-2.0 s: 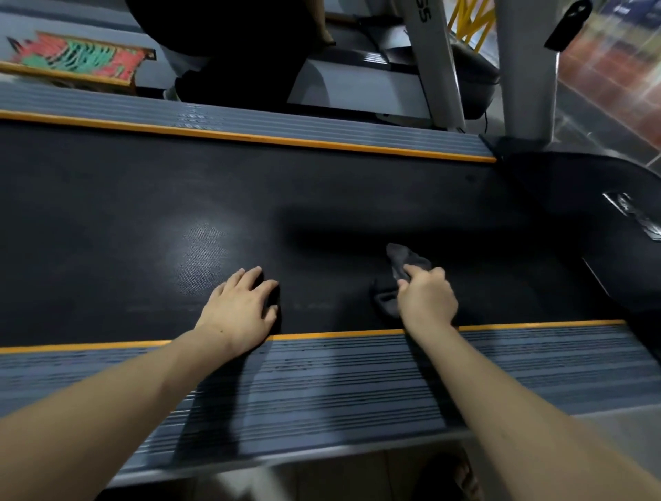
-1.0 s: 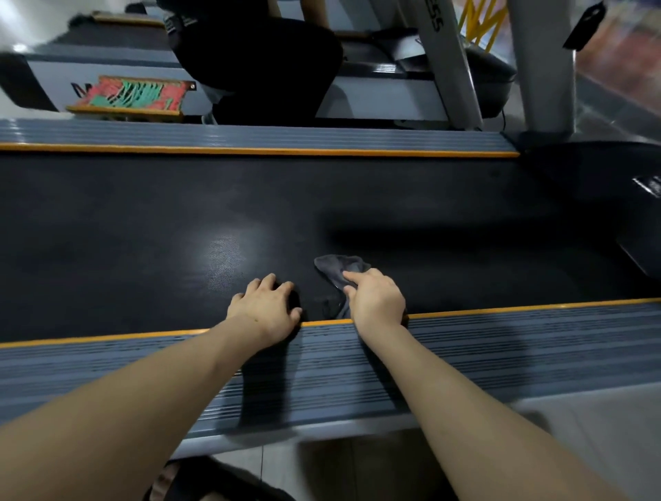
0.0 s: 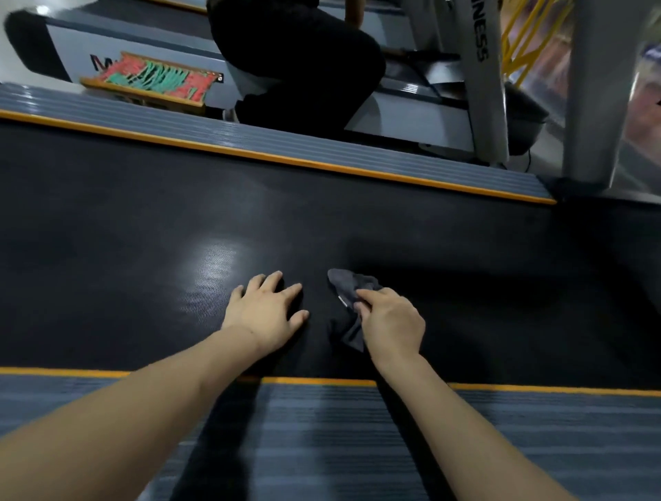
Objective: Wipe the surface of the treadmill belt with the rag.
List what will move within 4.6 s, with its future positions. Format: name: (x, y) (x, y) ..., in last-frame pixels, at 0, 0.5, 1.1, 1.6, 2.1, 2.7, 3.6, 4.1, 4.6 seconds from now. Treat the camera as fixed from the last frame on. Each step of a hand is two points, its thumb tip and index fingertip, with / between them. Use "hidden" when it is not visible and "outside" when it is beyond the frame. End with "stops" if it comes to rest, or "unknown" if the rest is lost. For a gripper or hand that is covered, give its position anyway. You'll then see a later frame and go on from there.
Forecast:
dark gray rag: (352, 296) (352, 219) (316, 185) (345, 192) (299, 182) (268, 178) (351, 196) (338, 196) (247, 192)
left hand: (307, 308)/(299, 281) (276, 230)/(276, 213) (267, 199)/(264, 184) (235, 207)/(229, 181) (230, 207)/(228, 180) (239, 218)/(235, 183) (240, 218)/(237, 183) (240, 217)/(234, 182) (222, 214)/(218, 189)
right hand: (359, 300)/(359, 292) (356, 220)/(357, 216) (319, 179)/(319, 182) (349, 193)/(352, 188) (306, 180)/(311, 176) (274, 180)/(282, 171) (355, 196)/(365, 193) (341, 199)/(351, 190) (256, 195)/(254, 182)

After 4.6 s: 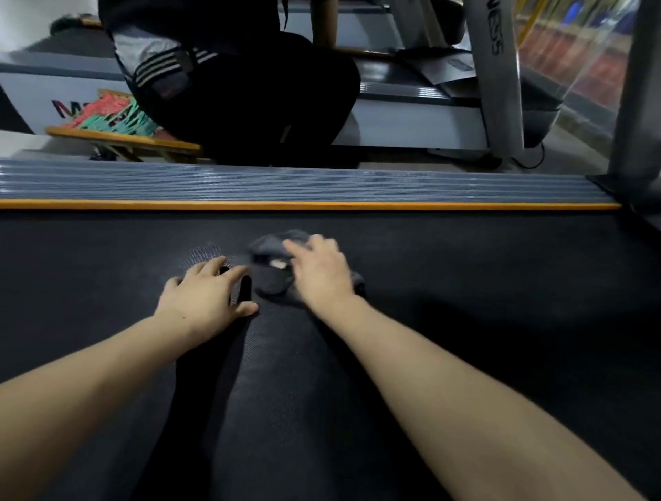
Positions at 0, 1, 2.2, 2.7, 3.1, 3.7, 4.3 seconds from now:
dark gray rag: (283, 260) (399, 257) (424, 278) (324, 285) (356, 282) (427, 304) (427, 327)
left hand: (263, 302)/(247, 264) (251, 303)/(247, 279) (253, 321)/(248, 290) (247, 324)/(245, 299) (238, 339)/(237, 310) (251, 370)/(247, 331) (237, 401)/(235, 366)
right hand: (296, 263)/(289, 245) (398, 264)/(400, 257) (433, 285)/(437, 270) (333, 297)/(329, 280) (350, 300)/(358, 290) (426, 309)/(435, 307) (427, 340)/(433, 317)

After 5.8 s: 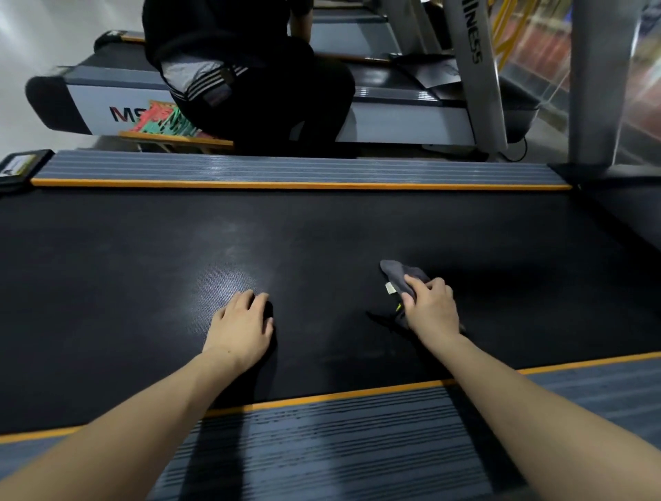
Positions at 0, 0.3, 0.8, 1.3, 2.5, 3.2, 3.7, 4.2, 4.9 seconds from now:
dark gray rag: (403, 285) (374, 286) (393, 288) (284, 308) (369, 314) (377, 322) (376, 320) (254, 345) (251, 346)
left hand: (270, 317)/(265, 297) (268, 319)/(266, 296) (258, 321)/(252, 295) (246, 334)/(238, 305) (251, 359)/(247, 332) (245, 369)/(243, 341) (240, 372)/(238, 345) (220, 365)/(222, 339) (199, 371)/(195, 345)
right hand: (406, 296)/(412, 280) (372, 299)/(372, 277) (398, 310)/(389, 282) (288, 326)/(275, 294) (372, 330)/(365, 304) (380, 339)/(373, 313) (387, 333)/(377, 310) (269, 357)/(252, 337) (266, 359)/(251, 340)

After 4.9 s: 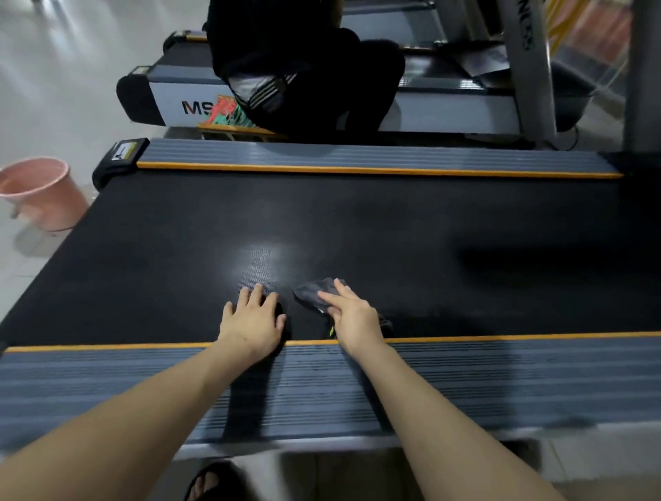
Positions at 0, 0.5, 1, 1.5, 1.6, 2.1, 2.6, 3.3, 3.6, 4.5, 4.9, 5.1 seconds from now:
dark gray rag: (319, 297) (320, 298) (318, 295) (319, 221) (321, 210) (331, 187) (288, 185) (246, 185) (321, 187) (293, 186) (320, 192) (319, 192)
left hand: (281, 312)/(275, 294) (274, 323)/(267, 309) (283, 308)/(276, 287) (265, 239)/(263, 228) (266, 229)/(264, 219) (286, 207)/(285, 195) (243, 208)/(232, 193) (239, 212)/(229, 194) (238, 212)/(229, 194) (239, 228)/(225, 202) stops
right hand: (332, 308)/(319, 293) (332, 309)/(320, 295) (334, 300)/(319, 286) (329, 221)/(321, 211) (331, 209)/(324, 200) (340, 183)/(335, 176) (290, 185)/(288, 184) (251, 184)/(250, 185) (326, 187)/(324, 181) (296, 190)/(295, 185) (324, 195)/(323, 187) (319, 199)/(319, 191)

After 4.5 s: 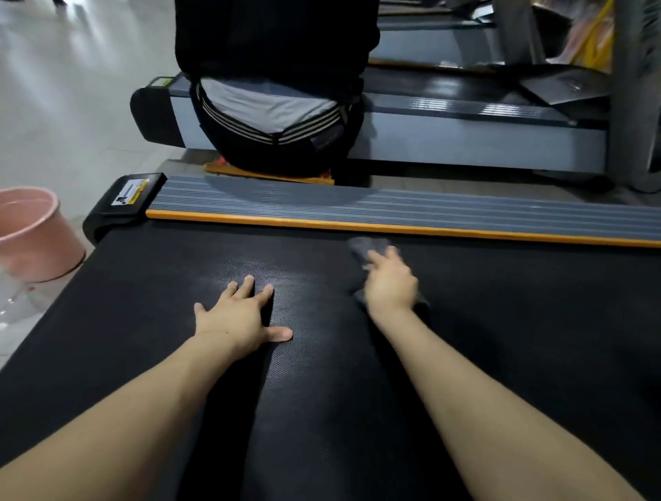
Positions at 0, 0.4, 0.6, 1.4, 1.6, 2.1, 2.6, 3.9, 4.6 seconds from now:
dark gray rag: (369, 258) (409, 270) (407, 268) (302, 285) (359, 286) (296, 288) (311, 253) (441, 312) (425, 314)
left hand: (294, 331)/(271, 280) (293, 332)/(271, 280) (293, 331)/(271, 281) (293, 328)/(270, 283) (294, 344)/(272, 306) (291, 364)/(270, 304) (289, 363)/(269, 305) (287, 372)/(275, 329) (266, 363)/(257, 322)
right hand: (375, 265)/(370, 255) (417, 276)/(412, 262) (409, 281)/(405, 266) (314, 295)/(304, 275) (364, 293)/(363, 273) (307, 296)/(297, 280) (321, 254)/(313, 244) (451, 334)/(449, 308) (401, 323)/(422, 308)

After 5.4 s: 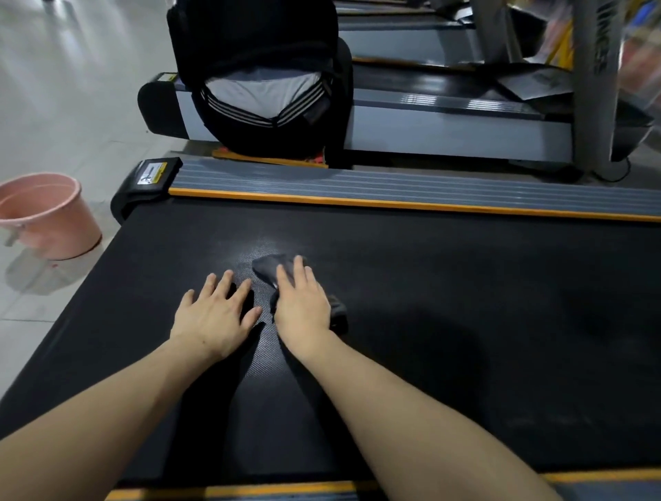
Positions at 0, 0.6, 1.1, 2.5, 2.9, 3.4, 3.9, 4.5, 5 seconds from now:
dark gray rag: (277, 275) (364, 277) (428, 298) (447, 319) (287, 328) (389, 319) (429, 338) (330, 365) (306, 368)
left hand: (259, 304)/(248, 276) (293, 328)/(286, 294) (277, 332)/(271, 300) (285, 348)/(278, 315) (262, 356)/(257, 320) (260, 352)/(254, 318) (256, 377)/(250, 334) (253, 410)/(247, 373) (256, 422)/(256, 383)
right hand: (284, 299)/(288, 263) (363, 308)/(362, 272) (438, 326)/(436, 289) (463, 347)/(456, 307) (304, 354)/(287, 326) (389, 352)/(388, 314) (442, 375)/(428, 339) (359, 391)/(337, 355) (323, 405)/(312, 361)

